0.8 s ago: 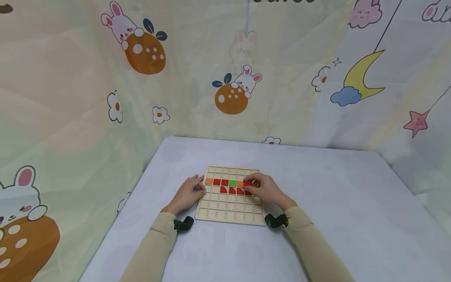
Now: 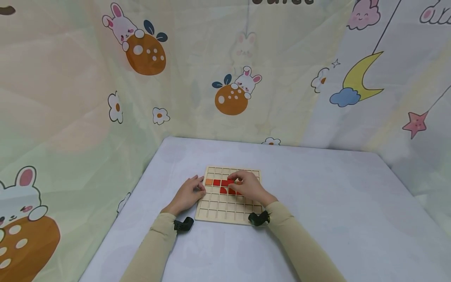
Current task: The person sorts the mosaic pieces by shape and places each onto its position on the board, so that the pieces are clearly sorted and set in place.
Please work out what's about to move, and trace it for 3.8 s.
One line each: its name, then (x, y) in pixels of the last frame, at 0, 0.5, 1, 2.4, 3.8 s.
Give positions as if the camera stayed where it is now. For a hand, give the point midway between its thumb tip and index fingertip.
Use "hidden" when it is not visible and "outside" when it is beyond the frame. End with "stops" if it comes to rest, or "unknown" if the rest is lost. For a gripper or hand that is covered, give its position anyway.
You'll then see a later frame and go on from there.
red quarter-circle mosaic piece: (230, 182) (221, 183) (217, 185) (215, 189) (215, 190)
right hand: (230, 183) (220, 186) (216, 188) (216, 192) unknown

